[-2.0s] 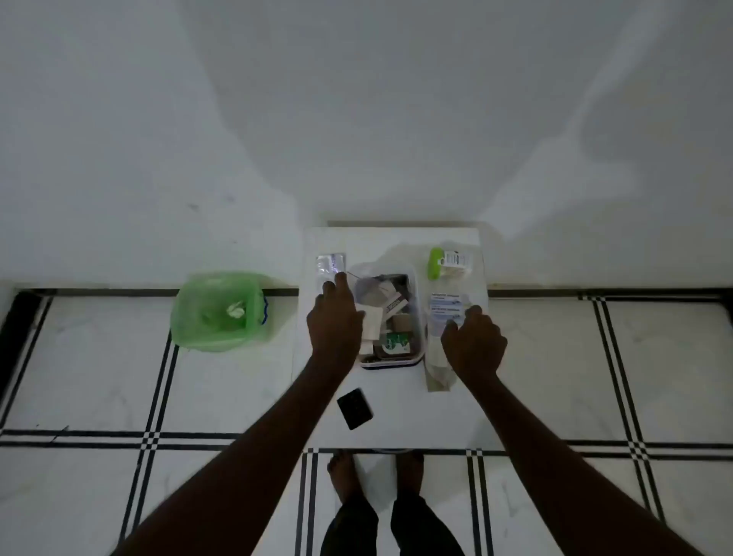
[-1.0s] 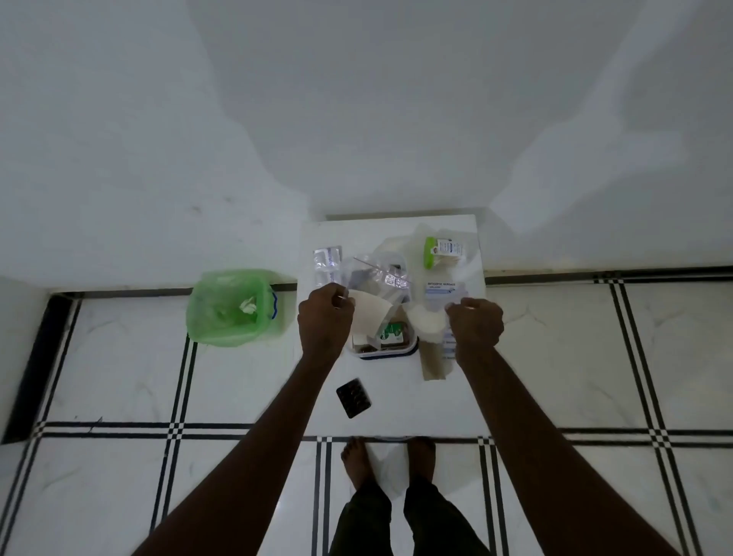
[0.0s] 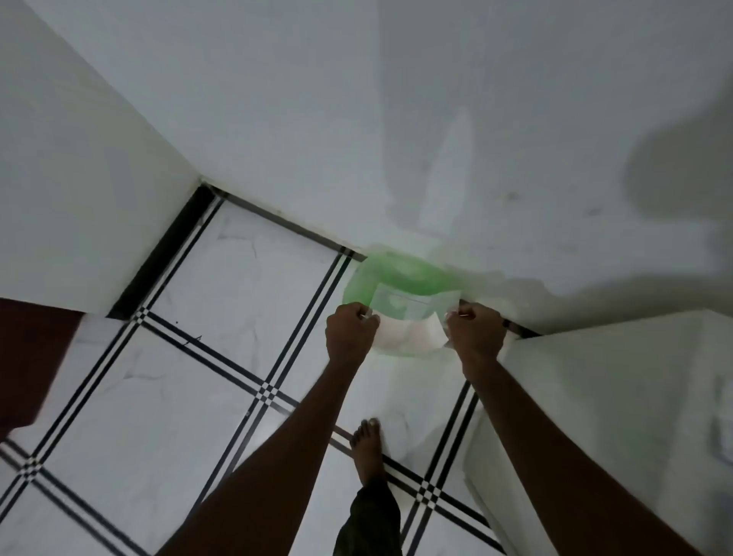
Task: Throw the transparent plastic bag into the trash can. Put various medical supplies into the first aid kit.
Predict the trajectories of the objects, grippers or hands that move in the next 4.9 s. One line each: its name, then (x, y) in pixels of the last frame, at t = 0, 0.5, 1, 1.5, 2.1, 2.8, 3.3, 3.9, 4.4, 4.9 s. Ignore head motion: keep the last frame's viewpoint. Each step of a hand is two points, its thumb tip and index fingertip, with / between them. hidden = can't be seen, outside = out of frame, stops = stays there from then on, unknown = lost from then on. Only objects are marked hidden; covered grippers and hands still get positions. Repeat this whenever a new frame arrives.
transparent plastic bag with paper: (412, 320) (402, 312) (399, 304) stops
left hand: (377, 318)/(372, 317) (385, 313)/(380, 321) (455, 309)/(464, 308) outside outside outside outside outside outside outside
right hand: (453, 315)/(450, 314) (414, 323)/(414, 323) (493, 321)/(484, 319) outside outside outside outside outside outside outside

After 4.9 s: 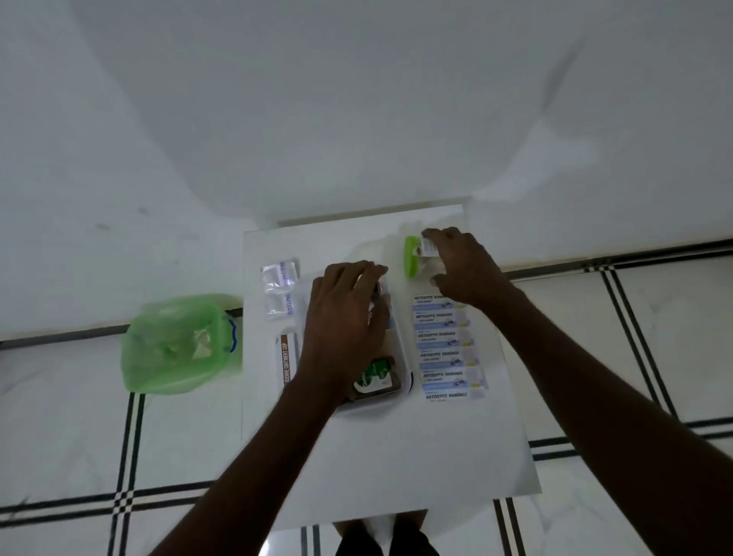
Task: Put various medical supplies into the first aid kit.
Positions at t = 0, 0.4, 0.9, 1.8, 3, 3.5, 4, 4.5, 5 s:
cotton swab jar with green lid: (426, 256) (370, 269) (336, 317) (349, 318) (332, 307) stops
long white and red ointment box: (287, 359) (271, 355) (250, 350) (379, 304) hidden (387, 311) stops
silver foil pill strip: (281, 288) (281, 288) (281, 288) (281, 288) (281, 288) (286, 286) (294, 259) (355, 326) (351, 334)
strip of antiseptic bandages: (447, 347) (447, 347) (447, 347) (447, 347) (447, 347) (447, 347) (440, 343) (435, 340) (428, 287)
left hand: (381, 297)/(379, 272) (278, 337)/(271, 310) (264, 356)/(239, 329) (338, 322)/(343, 299) (297, 292)/(299, 273) (295, 300)/(262, 268) (270, 241)/(267, 232) (337, 305)/(333, 294) (313, 315)/(308, 288)
right hand: (438, 283)/(431, 238) (380, 297)/(371, 239) (357, 338)/(336, 283) (373, 298)/(391, 276) (378, 308)/(380, 259) (290, 330)/(301, 281) (381, 292)/(381, 263) (419, 351)/(474, 324) (447, 262)/(456, 260)

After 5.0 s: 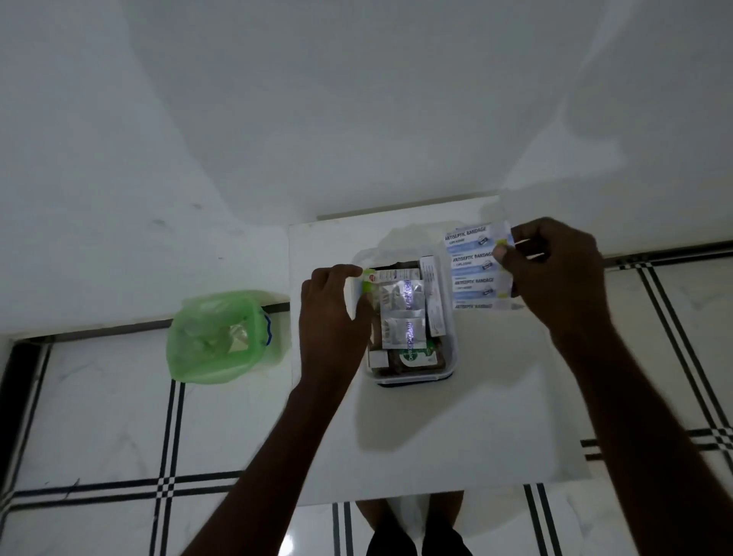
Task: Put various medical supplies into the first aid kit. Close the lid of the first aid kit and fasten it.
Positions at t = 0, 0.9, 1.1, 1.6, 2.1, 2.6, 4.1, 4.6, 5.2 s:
long white and red ointment box: (433, 296) (433, 296) (431, 291) (435, 279) hidden hidden hidden hidden hidden
strip of antiseptic bandages: (480, 266) (399, 320) (393, 317) (403, 306) (377, 309) hidden hidden hidden hidden
dark first aid kit lid: hidden (424, 380) (454, 340) (464, 281) (429, 291) (404, 295) stops
clear plastic first aid box: (407, 318) (408, 315) (403, 313) (411, 300) stops
left hand: (366, 296)/(361, 270) (362, 312)/(366, 296) (348, 312)/(358, 293) (365, 304)/(365, 283) (361, 295)/(358, 281) (371, 302)/(357, 281) (353, 231)/(373, 244) (356, 231)/(362, 232) (397, 275)/(365, 241)
right hand: (497, 244)/(506, 242) (452, 330)/(454, 332) (456, 323)/(458, 329) (464, 281)/(464, 257) (458, 267)/(471, 251) (441, 283)/(454, 281) (417, 215)/(411, 247) (418, 214)/(412, 245) (425, 264)/(437, 240)

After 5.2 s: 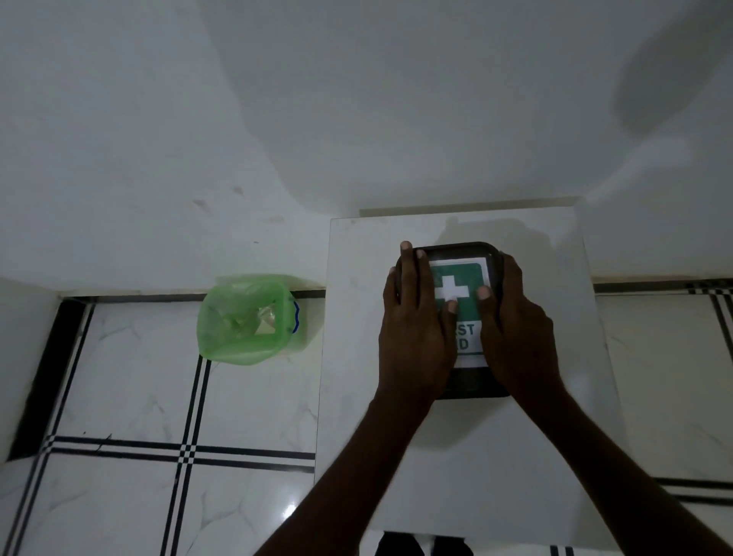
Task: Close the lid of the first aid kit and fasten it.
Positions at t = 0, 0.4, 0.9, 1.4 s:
left hand: (449, 297)/(416, 252) (414, 308)/(389, 283) (412, 311)/(409, 306) (432, 298)/(404, 275)
right hand: (485, 287)/(499, 257) (473, 233)/(489, 211) (421, 223)/(448, 259) (486, 286)/(502, 263)

